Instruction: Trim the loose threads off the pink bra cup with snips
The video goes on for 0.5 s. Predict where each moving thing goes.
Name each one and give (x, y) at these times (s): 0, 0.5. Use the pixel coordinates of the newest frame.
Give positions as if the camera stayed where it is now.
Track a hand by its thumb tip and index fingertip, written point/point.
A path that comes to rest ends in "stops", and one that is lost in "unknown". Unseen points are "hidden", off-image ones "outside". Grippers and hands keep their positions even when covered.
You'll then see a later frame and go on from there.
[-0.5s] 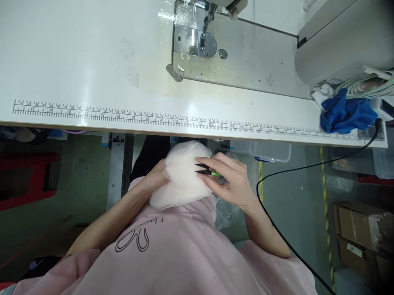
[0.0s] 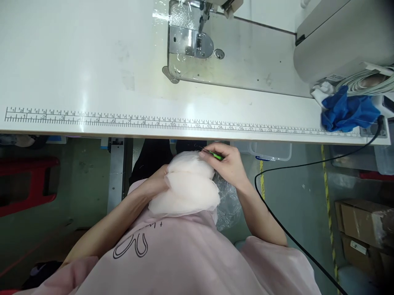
left hand: (190, 187)/(185, 180) (190, 180)/(190, 174)
right hand: (200, 154)/(201, 158) (203, 162)/(202, 159)

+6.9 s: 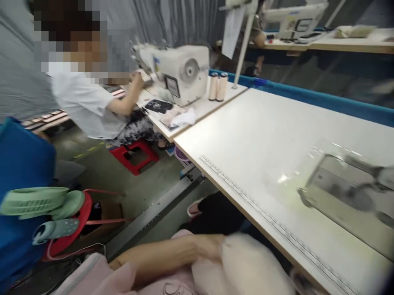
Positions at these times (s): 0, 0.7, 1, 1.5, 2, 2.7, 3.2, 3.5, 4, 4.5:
pale pink bra cup: hidden (242, 280) (238, 272) (234, 270) (231, 265) (232, 272) (233, 270) (234, 271) (236, 274) (236, 274)
green-handled thread snips: hidden outside outside outside outside (260, 293) (261, 290) (261, 290) (263, 291) outside

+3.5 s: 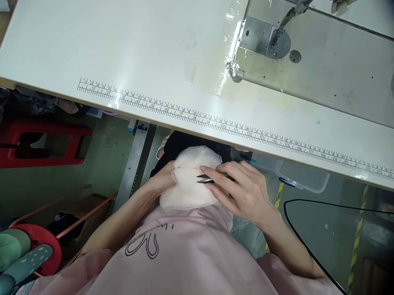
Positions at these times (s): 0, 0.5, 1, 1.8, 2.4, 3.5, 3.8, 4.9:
green-handled thread snips: (211, 179) (212, 177) (221, 178) (215, 181) (220, 184) (215, 178) (215, 178) (221, 179)
right hand: (210, 181)/(202, 170) (210, 180)/(203, 168) (218, 180)/(212, 168) (212, 183)/(209, 176) (219, 185)/(213, 178) (215, 180)/(214, 172) (214, 179)/(214, 173) (220, 181)/(216, 169)

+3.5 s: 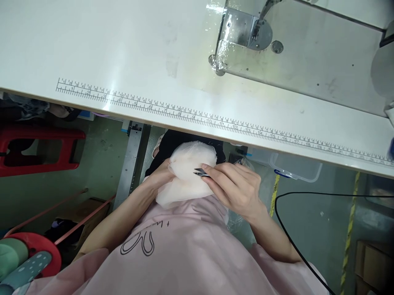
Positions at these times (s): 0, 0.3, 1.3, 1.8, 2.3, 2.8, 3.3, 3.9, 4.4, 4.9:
pale pink bra cup: (188, 174) (188, 174) hidden hidden (188, 175) (191, 181) (193, 185) (191, 184) (191, 185) (194, 187)
green-handled thread snips: (205, 173) (205, 173) (211, 173) (206, 175) (217, 172) (220, 156) (222, 157) (219, 169) (227, 167) (229, 167)
right hand: (205, 175)/(204, 168) (204, 174)/(204, 168) (210, 175)/(205, 164) (207, 176)/(202, 168) (208, 168)/(202, 170) (205, 154)/(208, 162) (209, 155)/(208, 157) (217, 169)/(208, 160) (218, 166)/(209, 158) (214, 164)/(216, 172)

